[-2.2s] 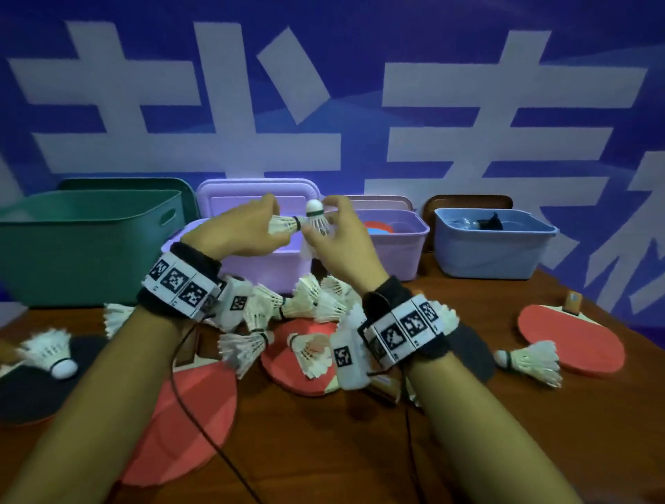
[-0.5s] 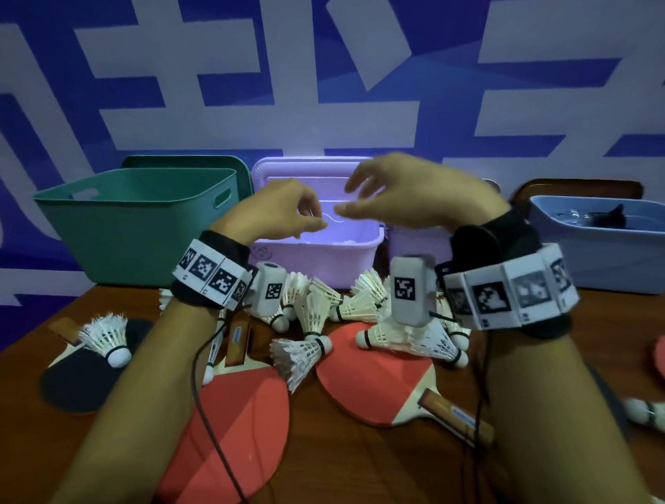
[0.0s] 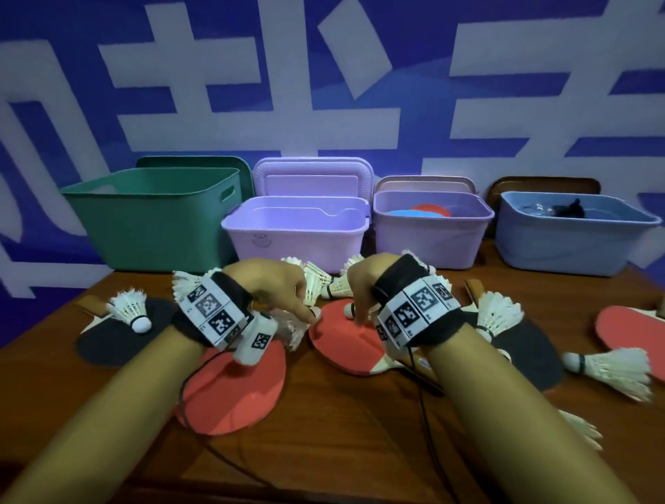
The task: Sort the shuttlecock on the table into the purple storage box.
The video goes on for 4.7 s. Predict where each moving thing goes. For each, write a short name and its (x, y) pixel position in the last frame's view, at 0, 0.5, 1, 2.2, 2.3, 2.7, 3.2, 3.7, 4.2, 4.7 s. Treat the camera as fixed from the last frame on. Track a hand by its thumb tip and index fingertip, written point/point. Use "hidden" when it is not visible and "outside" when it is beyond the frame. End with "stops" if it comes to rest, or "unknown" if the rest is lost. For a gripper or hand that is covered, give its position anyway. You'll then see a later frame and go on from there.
white feather shuttlecock: (293, 319) (291, 314) (288, 181) (279, 207) (273, 215) (271, 217) stops
white feather shuttlecock: (355, 311) (350, 304) (332, 198) (324, 229) hidden hidden hidden hidden hidden hidden
white feather shuttlecock: (288, 274) (288, 274) (288, 274) (288, 274) (288, 274) (288, 274) (284, 275) (265, 255) (263, 232) (271, 180)
white feather shuttlecock: (305, 292) (305, 292) (305, 292) (305, 292) (305, 292) (305, 292) (303, 297) (301, 251) (303, 212) (312, 186)

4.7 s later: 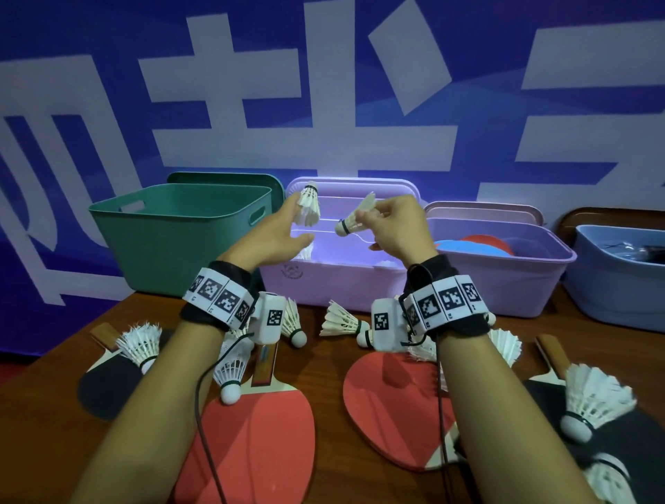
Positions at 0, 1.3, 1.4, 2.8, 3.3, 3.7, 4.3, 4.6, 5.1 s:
white feather shuttlecock: (356, 216) (386, 253) stops
white feather shuttlecock: (293, 324) (293, 324) (293, 324) (307, 253) (309, 214) (320, 238) hidden hidden hidden
white feather shuttlecock: (341, 321) (341, 321) (341, 321) (339, 278) (346, 220) (348, 231) hidden hidden hidden
left hand: (312, 235)/(303, 194) (297, 290)/(273, 292) (295, 302)/(271, 299) (308, 240)/(304, 236) (305, 217)/(302, 217) (316, 247)/(309, 255) (311, 250)/(296, 257) (283, 222)/(271, 225) (227, 322)/(222, 305)
right hand: (366, 202)/(356, 227) (336, 311)/(322, 289) (344, 316)/(334, 298) (328, 261)/(351, 265) (342, 232)/(361, 240) (331, 254)/(346, 224) (331, 252)/(343, 236) (283, 269)/(291, 252) (219, 385)/(225, 342)

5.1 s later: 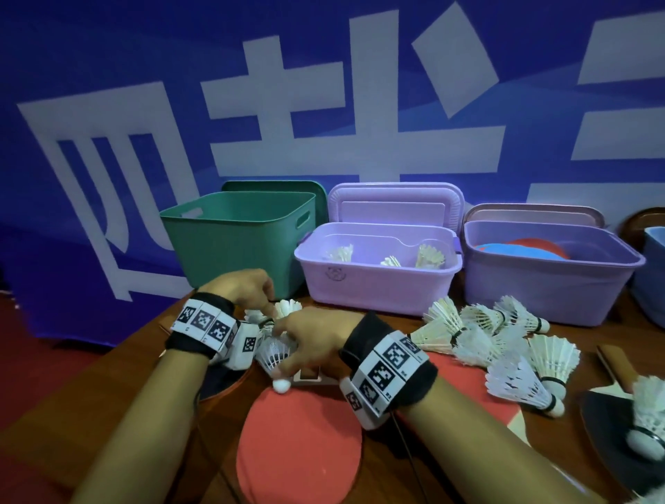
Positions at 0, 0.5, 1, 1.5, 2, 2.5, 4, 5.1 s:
white plastic shuttlecock: (276, 362) (294, 361) (321, 310) (355, 259) (410, 212) (422, 217) (430, 251) hidden
white feather shuttlecock: hidden (265, 310) (257, 298) (336, 236) (365, 203) (372, 220) hidden hidden
white feather shuttlecock: (288, 310) (288, 310) (288, 310) hidden hidden hidden (291, 320) (357, 254)
ragged white shuttlecock: hidden (276, 344) (276, 344) (276, 344) (276, 344) (276, 344) (273, 343) (343, 225)
left hand: (277, 318)/(272, 302) (257, 320)/(259, 308) (252, 313)/(243, 308) (346, 252)/(324, 250) (378, 211)/(362, 221) (373, 238)/(361, 221) (298, 325)/(275, 311) (337, 222)/(329, 221)
right hand: (273, 374)/(277, 336) (284, 351)/(284, 333) (310, 294)/(315, 285) (362, 233)/(369, 236) (421, 202)/(426, 209) (422, 219)/(431, 239) (298, 305)/(300, 281) (367, 225)/(371, 233)

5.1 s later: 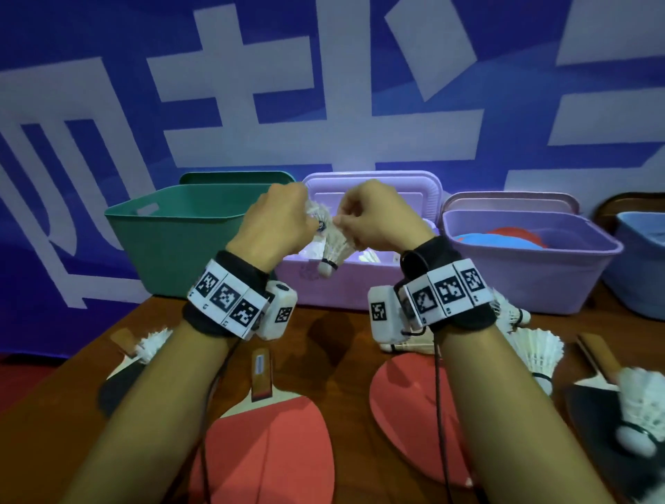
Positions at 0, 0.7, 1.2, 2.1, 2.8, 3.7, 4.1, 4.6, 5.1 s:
white feather shuttlecock: (334, 250) (351, 198) (371, 195) hidden hidden hidden hidden hidden hidden
ragged white shuttlecock: (317, 218) (324, 201) (324, 214) hidden hidden hidden hidden hidden hidden
frayed white feather shuttlecock: (154, 344) (154, 344) (154, 344) (154, 344) (279, 297) (397, 268) (421, 241) (393, 224) (376, 238)
white plastic shuttlecock: hidden hidden hidden hidden hidden (460, 345) (449, 301) (436, 244) (402, 205)
left hand: (309, 216)/(301, 215) (301, 204)/(308, 212) (300, 217)/(315, 202) (244, 255)/(236, 251) (288, 280)/(264, 287) (406, 251)/(387, 242) (417, 225)/(410, 221) (391, 211)/(381, 220) (383, 223)/(368, 223)
right hand: (343, 218)/(348, 227) (356, 200)/(355, 208) (352, 222)/(361, 197) (308, 273)/(312, 261) (374, 294)/(376, 271) (445, 334)/(457, 323) unknown

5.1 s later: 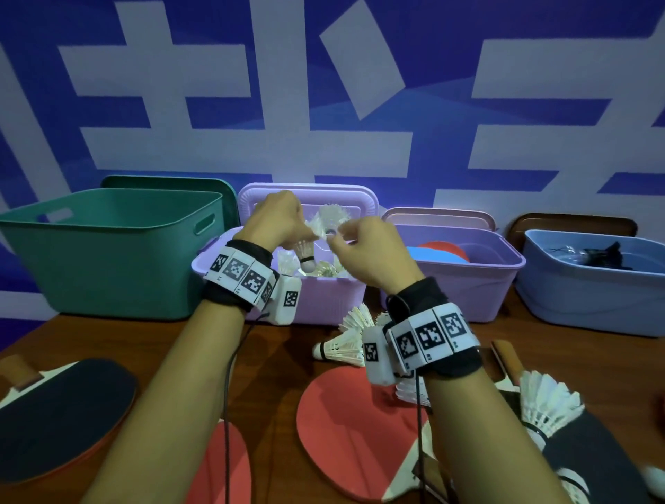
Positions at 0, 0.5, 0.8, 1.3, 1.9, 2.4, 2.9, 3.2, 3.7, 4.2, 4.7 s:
frayed white feather shuttlecock: (304, 253) (295, 253) (291, 260) hidden hidden hidden hidden hidden hidden hidden hidden
white plastic shuttlecock: (331, 220) (338, 256) (337, 261) (345, 256) (358, 256) (358, 256) hidden hidden hidden hidden hidden
white feather shuttlecock: (341, 348) (341, 348) (341, 348) (341, 348) (341, 348) (351, 351) (370, 335) (368, 336) (403, 323) (401, 279) (365, 229)
white feather shuttlecock: hidden hidden hidden hidden (412, 356) (413, 359) (427, 331) (422, 298) (418, 263) (411, 238) (402, 238)
left hand: (315, 238)/(299, 237) (305, 235)/(290, 240) (281, 263)/(276, 259) (306, 231)/(294, 235) (377, 337)/(379, 328) (352, 345)/(358, 340) (374, 327)/(385, 317) (377, 323)/(388, 311) (407, 302)/(410, 295) (399, 258)/(400, 254) (355, 221)/(349, 222)
right hand: (335, 236)/(342, 247) (321, 269)/(339, 279) (319, 268)/(337, 243) (330, 263)/(346, 260) (421, 362)/(422, 347) (419, 356)/(438, 351) (428, 295)/(415, 289) (427, 262)/(405, 258) (442, 222)/(426, 213) (407, 235)/(408, 217) (388, 243)/(386, 225)

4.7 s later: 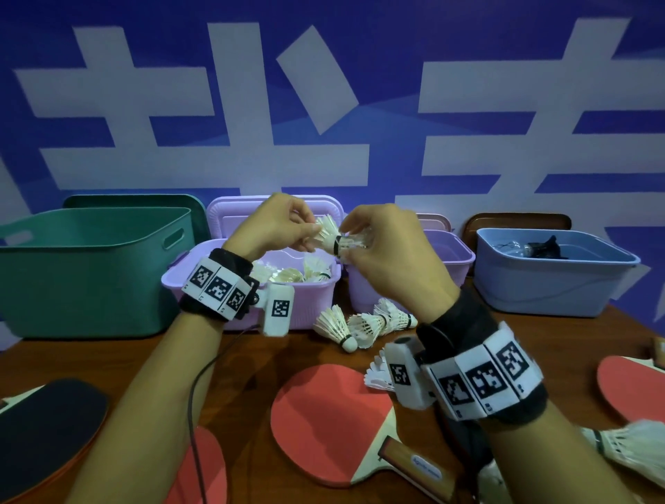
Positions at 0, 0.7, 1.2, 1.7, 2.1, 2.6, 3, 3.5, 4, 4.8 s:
white feather shuttlecock: (328, 235) (266, 227) (262, 241) (230, 275) hidden hidden hidden hidden hidden hidden
white feather shuttlecock: (355, 241) (298, 249) (285, 269) (279, 274) (272, 274) (273, 280) hidden hidden hidden hidden
white plastic shuttlecock: (380, 373) (380, 373) (380, 373) (380, 373) (380, 373) (380, 373) (380, 373) (380, 373) (390, 378) (388, 309)
left hand: (317, 228)/(312, 229) (272, 242)/(274, 244) (263, 246)/(257, 255) (236, 274)/(225, 288) (240, 262)/(228, 261) (253, 269)/(242, 269) (302, 243)/(299, 233) (356, 308)/(360, 288) (346, 328)/(364, 324) (369, 302)/(375, 296)
right hand: (344, 246)/(342, 230) (283, 248)/(299, 254) (266, 271)/(277, 265) (271, 265)/(276, 274) (267, 265)/(265, 271) (263, 280)/(275, 281) (319, 258)/(330, 258) (382, 348)/(373, 313) (368, 365)/(377, 351) (375, 287)/(397, 290)

